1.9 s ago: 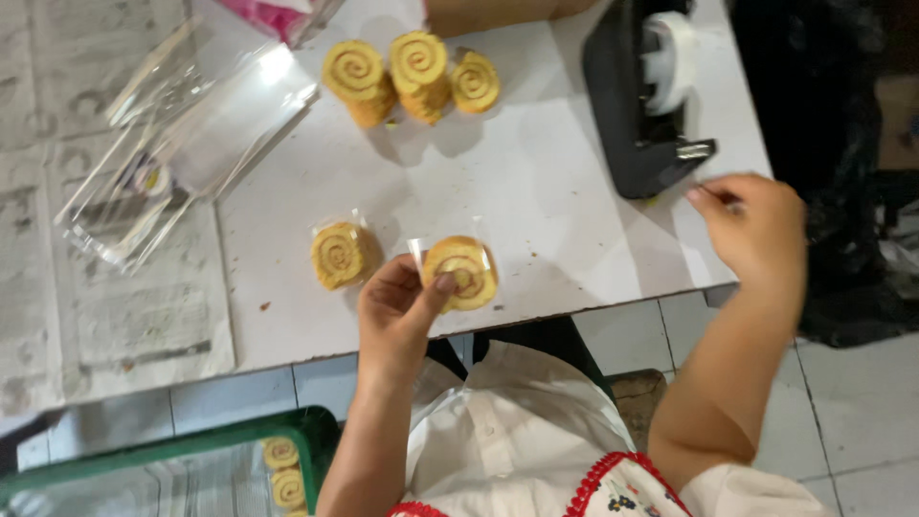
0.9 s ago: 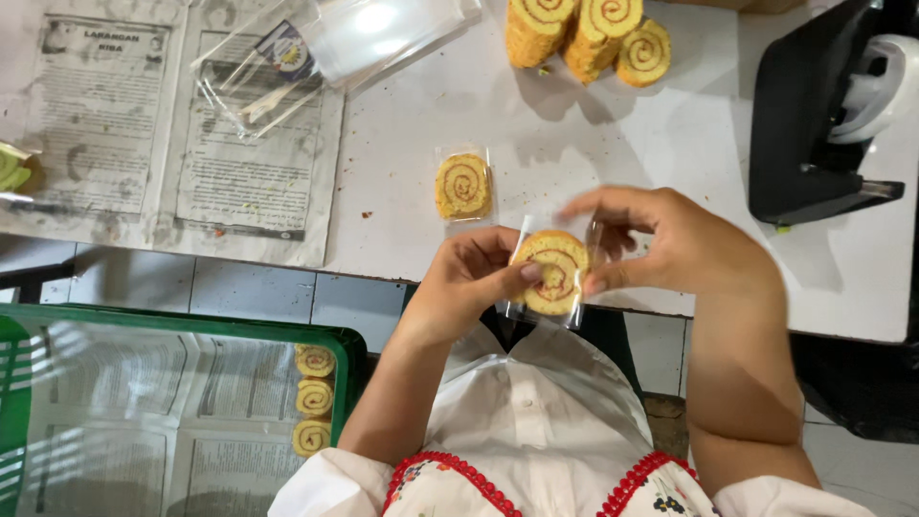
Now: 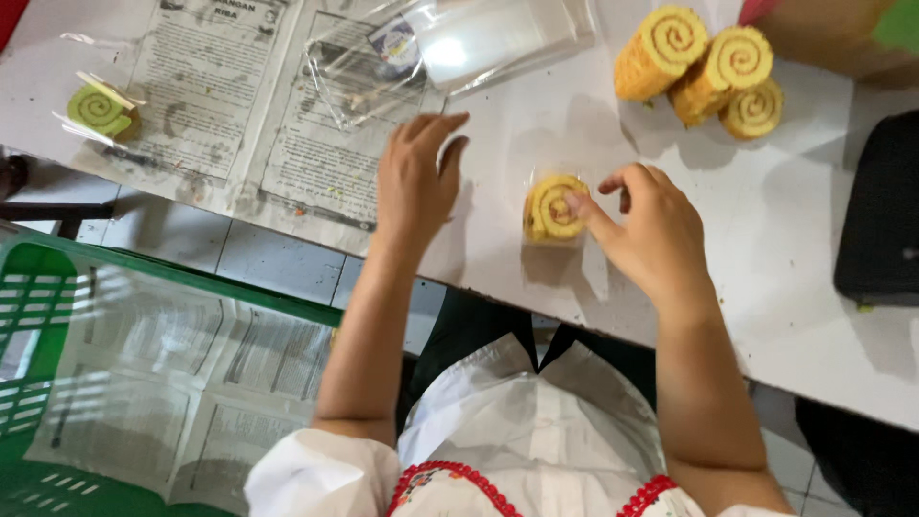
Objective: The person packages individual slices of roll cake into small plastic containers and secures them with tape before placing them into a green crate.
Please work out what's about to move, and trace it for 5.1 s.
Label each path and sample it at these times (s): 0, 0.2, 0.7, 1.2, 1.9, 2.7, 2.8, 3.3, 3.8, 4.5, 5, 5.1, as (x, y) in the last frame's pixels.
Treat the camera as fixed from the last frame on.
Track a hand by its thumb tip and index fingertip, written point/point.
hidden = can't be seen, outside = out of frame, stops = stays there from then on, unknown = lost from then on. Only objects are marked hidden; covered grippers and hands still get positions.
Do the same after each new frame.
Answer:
yellow roll cake slice: (752, 109) (752, 109) (752, 109) (752, 109) (752, 109) (812, 160) (765, 238) (651, 286) (645, 279) (616, 296) (623, 304) (626, 303)
clear plastic wrapper: hidden hidden (480, 43) (584, 192) (649, 316) (610, 280) (585, 273) (572, 304) (611, 289) (604, 296) (622, 300) (621, 301)
left hand: (463, 141)/(465, 117) (461, 115)/(459, 88) (425, 85)/(447, 90) (496, 187)/(507, 176) (581, 311)/(620, 282) (586, 285)/(614, 248) (596, 286)/(623, 248) (555, 269)/(622, 256) (590, 290)/(617, 251) (607, 286)/(602, 263) (619, 302)/(607, 272) (626, 310)/(614, 275)
right hand: (573, 198)/(609, 197) (599, 204)/(620, 206) (678, 211)/(671, 214) (665, 288)/(742, 180) (687, 308)/(675, 307) (773, 191)/(852, 119) (731, 272)/(820, 186) (614, 312)/(702, 243) (614, 298)/(707, 244) (700, 274)/(709, 250) (649, 308)/(645, 323) (641, 303)/(640, 320)

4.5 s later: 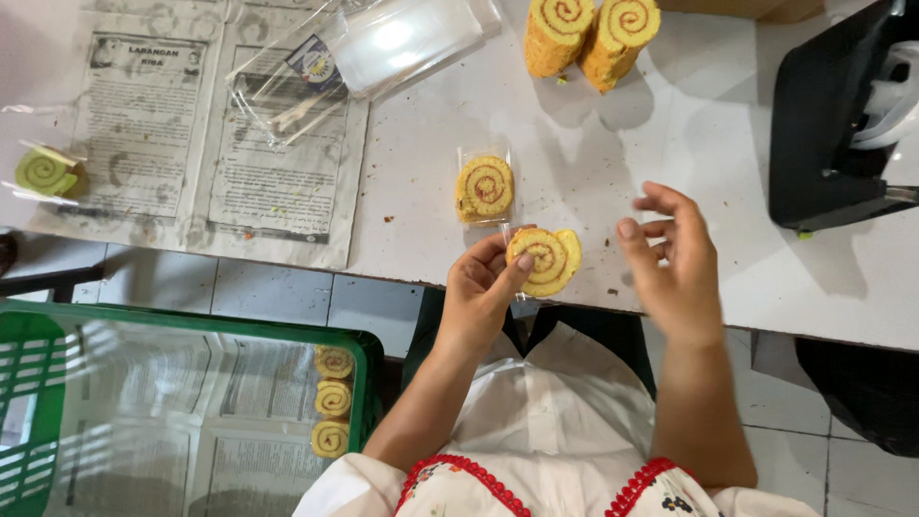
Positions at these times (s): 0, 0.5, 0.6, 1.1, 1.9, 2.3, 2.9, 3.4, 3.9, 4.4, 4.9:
yellow roll cake slice: (543, 261) (552, 268) (554, 266) (547, 262) (560, 239) (556, 250) (557, 252) (580, 246) (585, 238) (575, 248) (561, 247)
clear plastic wrapper: (536, 264) (555, 265) (554, 266) (547, 265) (560, 242) (556, 247) (557, 252) (582, 243) (588, 237) (576, 244) (561, 248)
left hand: (533, 253)/(531, 233) (552, 268)/(541, 242) (559, 274)/(546, 243) (556, 282)/(539, 239) (556, 263)/(539, 237) (551, 259)/(538, 240) (550, 254)/(539, 238) (562, 243)/(558, 232) (569, 237)/(564, 226) (563, 252)/(552, 235) (552, 265)/(540, 241)
right hand: (620, 226)/(631, 203) (578, 268)/(579, 284) (569, 264)/(573, 281) (560, 277)/(558, 275) (564, 261)/(591, 239) (572, 253)/(574, 236) (578, 255)/(578, 238) (862, 180)/(856, 187) (844, 214)/(841, 220) (811, 257)/(828, 238) (571, 265)/(613, 158)

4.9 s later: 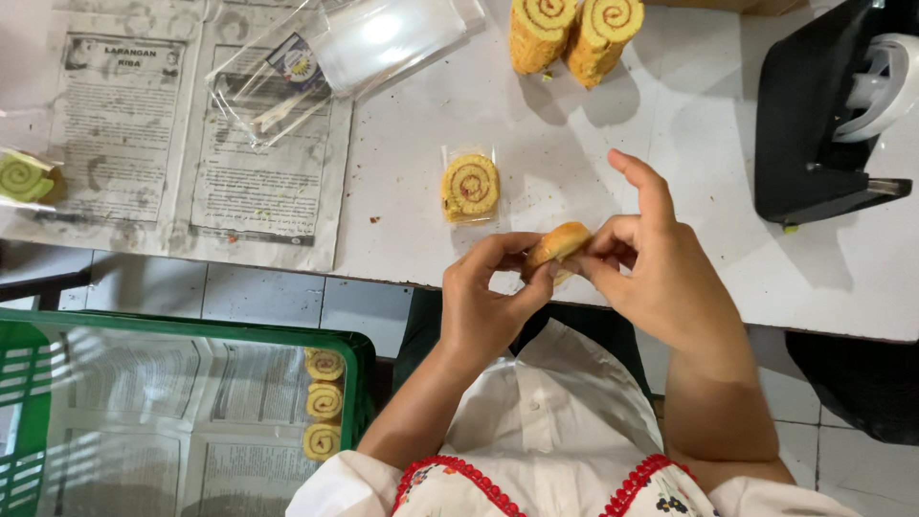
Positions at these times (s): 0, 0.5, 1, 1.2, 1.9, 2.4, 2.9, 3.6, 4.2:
yellow roll cake slice: (557, 248) (537, 201) (505, 160) (498, 170) (490, 182) (453, 166) (419, 168) (266, 485) (342, 453)
clear plastic wrapper: (557, 250) (537, 201) (505, 160) (496, 166) (490, 182) (452, 163) (419, 168) (266, 485) (342, 453)
left hand: (548, 267)/(536, 243) (455, 239)/(453, 209) (338, 330)/(374, 321) (333, 316)/(384, 302) (479, 191)/(462, 164) (440, 174)/(420, 147) (417, 182)/(382, 143) (263, 495)/(268, 457) (330, 453)/(318, 464)
right hand: (567, 267)/(608, 157) (551, 199)/(553, 202) (515, 145)/(519, 153) (505, 160)/(531, 173) (505, 188)/(517, 141) (459, 181)/(475, 131) (437, 188)/(449, 136) (263, 351)/(245, 319) (277, 320)/(296, 275)

